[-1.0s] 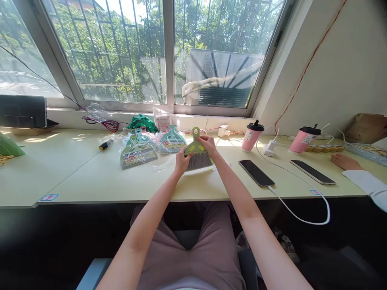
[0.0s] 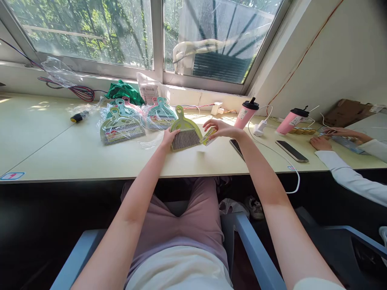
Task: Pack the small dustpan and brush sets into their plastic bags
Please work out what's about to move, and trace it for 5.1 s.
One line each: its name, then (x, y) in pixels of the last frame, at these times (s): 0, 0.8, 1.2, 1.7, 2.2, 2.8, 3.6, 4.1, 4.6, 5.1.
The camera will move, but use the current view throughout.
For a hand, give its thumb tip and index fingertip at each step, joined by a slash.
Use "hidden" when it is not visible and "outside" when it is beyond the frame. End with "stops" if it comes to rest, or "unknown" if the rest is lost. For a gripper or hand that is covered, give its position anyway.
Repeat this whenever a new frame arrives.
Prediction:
green dustpan and brush set: (185, 132) (183, 130) (182, 130) (180, 128) (182, 125) (186, 125) (187, 125) (191, 125) (188, 136) (187, 136)
yellow printed label card: (208, 135) (208, 132) (200, 131) (188, 128) (188, 132) (190, 135) (191, 133) (193, 132) (193, 140) (193, 139)
clear plastic bag: (151, 143) (151, 143) (151, 143) (151, 143) (151, 143) (151, 143) (151, 143) (151, 143) (145, 139) (144, 138)
left hand: (180, 130)/(179, 128) (178, 129)/(173, 127) (179, 129)/(173, 127) (177, 125)/(174, 126) (184, 131)/(175, 124) (184, 135)/(177, 125) (183, 132)/(179, 122) (171, 135)/(173, 130) (168, 129)/(167, 133) (167, 129)/(168, 135)
right hand: (207, 139)/(204, 129) (205, 128)/(209, 128) (200, 129)/(202, 130) (185, 131)/(188, 132) (189, 135)/(192, 136) unknown

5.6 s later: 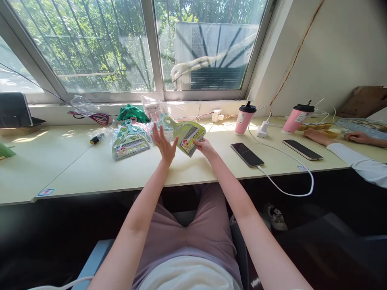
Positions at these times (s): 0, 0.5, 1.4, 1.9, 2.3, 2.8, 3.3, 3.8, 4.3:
clear plastic bag: (169, 133) (187, 129) (184, 132) (183, 132) (183, 135) (185, 133) stops
left hand: (178, 136)/(168, 126) (190, 145)/(191, 139) (180, 136)/(184, 134) (184, 141)/(186, 137) (186, 145)/(184, 140) (178, 136)/(177, 130) (190, 147)/(190, 141) (186, 142)/(186, 136) (188, 143)/(186, 135)
right hand: (191, 141)/(194, 138) (194, 137)/(197, 135) (189, 139)/(194, 137) (190, 139)/(195, 136) (190, 138)/(193, 138) (194, 135)/(198, 133) (200, 135)/(201, 136) (192, 141)/(196, 132) (194, 137)/(198, 134)

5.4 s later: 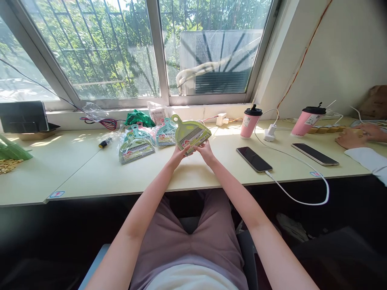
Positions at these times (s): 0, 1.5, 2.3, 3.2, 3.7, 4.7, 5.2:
green dustpan and brush set: (191, 134) (191, 136) (190, 136) (190, 136) (191, 138) (191, 138) (175, 133)
yellow printed label card: (194, 140) (195, 142) (195, 142) (195, 143) (196, 143) (196, 144) (180, 137)
clear plastic bag: (190, 134) (190, 136) (189, 136) (190, 136) (190, 138) (191, 138) (175, 134)
left hand: (191, 145)/(189, 139) (190, 146)/(189, 142) (191, 148)/(188, 143) (192, 149)/(188, 144) (193, 150)/(189, 145) (191, 150)/(188, 145) (175, 145)/(172, 141)
right hand: (192, 146)/(200, 139) (194, 145)/(200, 140) (191, 148)/(198, 141) (192, 151)/(197, 141) (192, 150)/(197, 141) (192, 149)/(197, 142) (201, 143)/(198, 135)

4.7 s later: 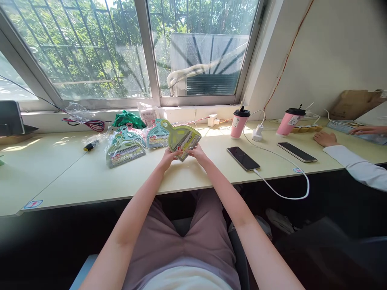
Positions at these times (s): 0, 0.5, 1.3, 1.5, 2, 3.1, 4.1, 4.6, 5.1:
green dustpan and brush set: (183, 139) (167, 134) (168, 144) (170, 146) (175, 146) (185, 139) (180, 141) (183, 139) (178, 140)
yellow printed label card: (187, 145) (172, 139) (173, 148) (174, 150) (178, 150) (186, 145) (181, 147) (184, 145) (180, 146)
clear plastic bag: (183, 139) (167, 135) (168, 145) (170, 148) (175, 147) (185, 141) (180, 142) (184, 141) (178, 142)
left hand: (183, 151)/(180, 146) (167, 147)/(164, 142) (166, 153)/(165, 151) (168, 154)/(168, 150) (176, 157)/(172, 147) (182, 155)/(170, 135) (169, 149)/(170, 146) (174, 146)/(174, 145) (166, 144)/(168, 146)
right hand: (184, 151)/(189, 144) (193, 144)/(190, 136) (188, 143)/(186, 145) (187, 144)/(184, 145) (189, 145)/(187, 146) stops

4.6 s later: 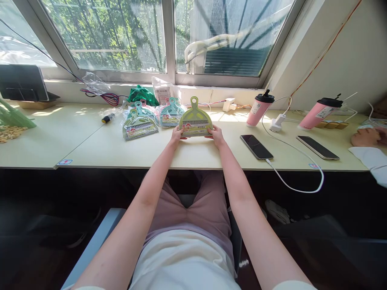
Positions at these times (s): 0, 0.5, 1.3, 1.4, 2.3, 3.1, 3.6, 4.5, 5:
green dustpan and brush set: (195, 121) (190, 121) (191, 128) (190, 127) (175, 121) (177, 132) (175, 134) (185, 135) (181, 131)
yellow printed label card: (195, 127) (191, 128) (198, 133) (191, 133) hidden (182, 136) (176, 138) (187, 139) (184, 136)
clear plastic bag: (195, 122) (190, 123) (191, 128) (190, 128) (175, 121) (177, 132) (175, 134) (185, 135) (181, 131)
left hand: (185, 126)/(185, 126) (178, 124)/(179, 126) (200, 136)/(199, 126) (202, 144)/(206, 136) (186, 128)/(189, 129) (179, 130)/(178, 125) (162, 126)/(159, 127) (177, 127)/(172, 130) (171, 124)/(167, 126)
right hand: (205, 128)/(206, 125) (202, 126)/(199, 126) (203, 126)/(202, 130) (203, 125)/(201, 130) (197, 129)/(194, 133) (202, 132)/(197, 133) (201, 133)/(197, 135) (199, 128)/(196, 126) (193, 136)/(191, 137)

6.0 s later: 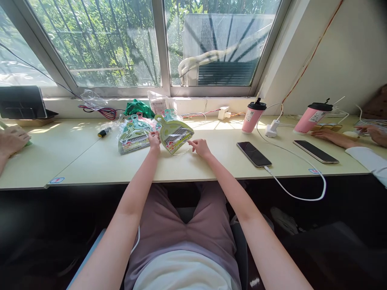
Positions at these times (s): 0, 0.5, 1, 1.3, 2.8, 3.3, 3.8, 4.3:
green dustpan and brush set: (175, 135) (182, 135) (183, 135) (183, 136) (182, 136) (185, 146) (190, 148) (188, 150)
yellow printed label card: (178, 140) (186, 141) (187, 140) (187, 139) (208, 144) stops
clear plastic bag: (175, 137) (179, 135) (172, 131) (161, 128) (135, 135) stops
left hand: (157, 130)/(155, 132) (169, 129)/(169, 131) (169, 130)/(169, 130) (171, 131)/(169, 133) (173, 129)/(175, 132) (182, 134)/(183, 139) (186, 135)/(186, 142) (184, 139)/(177, 146)
right hand: (188, 140)/(190, 147) (189, 139)/(195, 143) (192, 138)/(194, 140) (192, 139)/(194, 140) (217, 138)/(217, 131) (190, 139)/(189, 140) (196, 134)/(194, 143) (189, 139)/(191, 144)

